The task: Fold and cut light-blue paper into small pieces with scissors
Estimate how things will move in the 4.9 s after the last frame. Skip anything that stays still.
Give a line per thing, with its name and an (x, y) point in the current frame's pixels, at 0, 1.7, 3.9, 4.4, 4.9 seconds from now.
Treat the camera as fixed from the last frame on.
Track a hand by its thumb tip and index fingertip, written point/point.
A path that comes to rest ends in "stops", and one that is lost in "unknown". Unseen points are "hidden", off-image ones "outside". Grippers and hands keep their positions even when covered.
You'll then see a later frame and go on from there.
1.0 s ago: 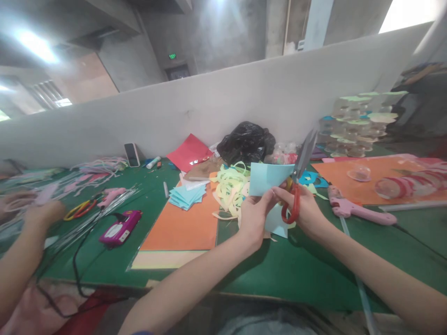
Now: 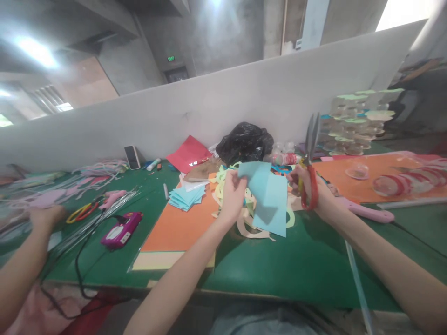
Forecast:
red-handled scissors: (309, 167) hidden (279, 199) (277, 199) (279, 193)
small folded light-blue paper: (254, 176) (231, 161) (255, 173) (259, 175) (254, 186)
left hand: (245, 177)/(243, 177) (235, 169)/(234, 179) (257, 180)/(248, 193) (260, 184)/(251, 197) (260, 184)/(255, 195)

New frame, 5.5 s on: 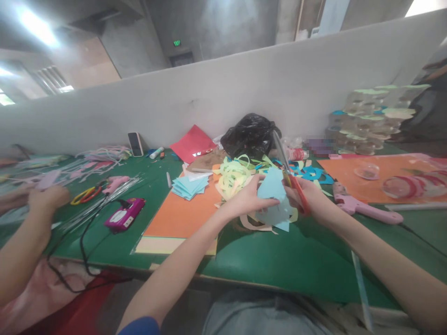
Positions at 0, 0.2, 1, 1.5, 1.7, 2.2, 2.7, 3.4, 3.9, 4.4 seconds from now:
red-handled scissors: (290, 175) (292, 174) (282, 182) (281, 183) (281, 183) (281, 183) (315, 163) (304, 167) (301, 169) (298, 170)
small folded light-blue paper: (271, 188) (267, 182) (175, 177) (184, 183) (185, 185) (191, 184) hidden hidden hidden hidden
long light-blue paper strip: (278, 213) (278, 213) (278, 213) (278, 213) (278, 213) (278, 213) (278, 213) (278, 213) (278, 213) (280, 194)
left hand: (281, 202)/(270, 180) (266, 182)/(265, 181) (174, 184)/(170, 174) (180, 181)/(181, 186) (180, 182)/(182, 188) (185, 186)/(182, 189) (220, 181)/(221, 186) (262, 193)/(262, 185) (274, 199)/(264, 190) (264, 187)/(263, 188)
right hand: (273, 190)/(286, 191) (275, 186)/(287, 190) (271, 195)/(277, 195) (270, 196)/(279, 197) (269, 196)/(280, 197) (269, 194)/(280, 197) (296, 164)/(306, 178) (286, 171)/(299, 185) (284, 173)/(297, 186) (282, 176)/(296, 187)

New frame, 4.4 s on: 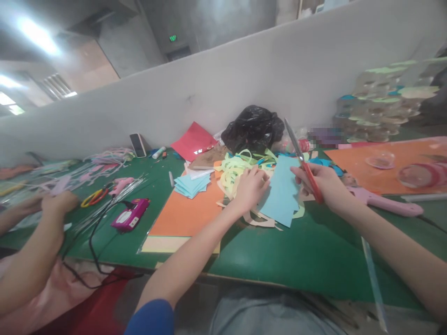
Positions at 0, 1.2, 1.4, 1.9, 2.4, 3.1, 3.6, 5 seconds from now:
red-handled scissors: (302, 163) (297, 167) (296, 166) (296, 167) (296, 167) (294, 168) (293, 169) (307, 157)
long light-blue paper strip: (282, 191) (246, 157) (239, 157) (248, 160) (240, 167) (241, 168) (242, 168) (271, 169)
left hand: (267, 182)/(266, 183) (235, 162)/(236, 164) (229, 162)/(230, 162) (236, 169)/(237, 153) (231, 166)/(224, 141) (233, 168)/(219, 148) (215, 160)/(214, 154) (252, 169)/(248, 164)
right hand: (286, 170)/(301, 180) (282, 176)/(294, 182) (282, 177)/(293, 182) (282, 178)/(292, 182) (282, 176)/(293, 182) (281, 178)/(293, 183) (280, 180)/(293, 186) (284, 178)/(299, 166)

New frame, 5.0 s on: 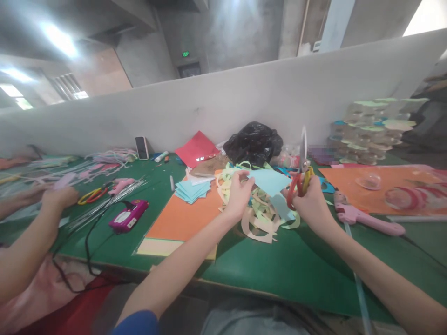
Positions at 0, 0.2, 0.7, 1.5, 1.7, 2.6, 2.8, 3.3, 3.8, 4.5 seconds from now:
red-handled scissors: (303, 172) (295, 173) (290, 182) (297, 183) (293, 186) (286, 184) (284, 187) (286, 186) (290, 184) (292, 183)
long light-blue paper strip: (270, 181) (265, 180) (264, 182) (272, 182) (266, 180) (247, 171) (244, 167) (247, 169) (244, 170) (244, 172)
left hand: (252, 179)/(249, 174) (253, 181)/(252, 177) (254, 178)/(254, 172) (260, 180)/(252, 169) (256, 177)/(262, 180) (252, 178)/(257, 172) (250, 175)/(256, 170) (251, 175)/(257, 172) (251, 176)/(254, 171) (272, 187)/(267, 178)
right hand: (281, 190)/(295, 181) (280, 191)/(290, 182) (276, 193)/(287, 188) (283, 189)/(291, 188) (279, 194)/(289, 192) (273, 196)/(282, 194) (273, 197)/(281, 195) (269, 197)/(278, 196) (273, 189)/(284, 195) (275, 187)/(285, 192)

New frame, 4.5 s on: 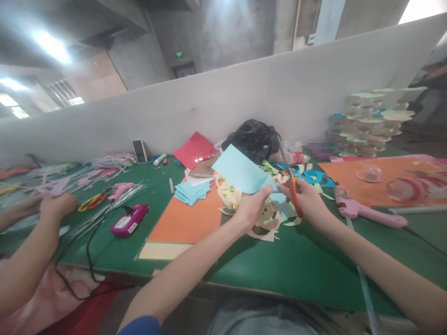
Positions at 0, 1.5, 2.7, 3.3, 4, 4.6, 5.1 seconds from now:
red-handled scissors: (291, 181) (285, 183) (294, 177) (307, 169) (303, 172) (297, 174) (294, 177)
long light-blue paper strip: (242, 171) (246, 167) (277, 159) (290, 157) (288, 159) (282, 162) (278, 165)
left hand: (271, 185)/(266, 176) (272, 188)/(273, 188) (280, 189)/(277, 200) (279, 193)/(279, 204) (277, 193)/(269, 206) (273, 187)/(267, 202) (271, 184)/(269, 195)
right hand: (275, 185)/(285, 189) (271, 191)/(283, 191) (276, 187)/(290, 189) (285, 178)/(298, 181) (282, 182)/(294, 183) (278, 185)/(291, 185) (275, 188)/(289, 187)

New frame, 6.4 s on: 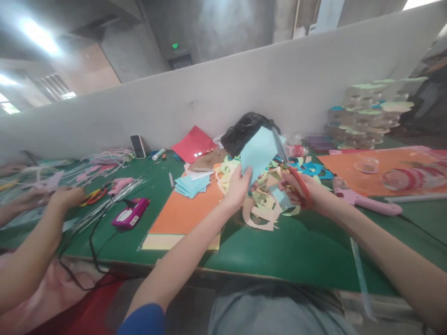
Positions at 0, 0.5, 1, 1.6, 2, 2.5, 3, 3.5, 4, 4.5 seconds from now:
red-handled scissors: (290, 169) (287, 178) (284, 189) (283, 187) (281, 186) stops
long light-blue paper strip: (258, 154) (241, 136) (247, 137) (258, 142) (258, 142) (259, 143) (258, 143) (259, 142) (260, 142) (266, 145)
left hand: (253, 165)/(250, 168) (237, 156)/(235, 161) (241, 156)/(240, 165) (248, 161)/(247, 177) (248, 161)/(247, 177) (248, 162)/(247, 176) (248, 162)/(248, 174) (248, 163)/(248, 173) (248, 163)/(247, 174) (253, 166)/(250, 176)

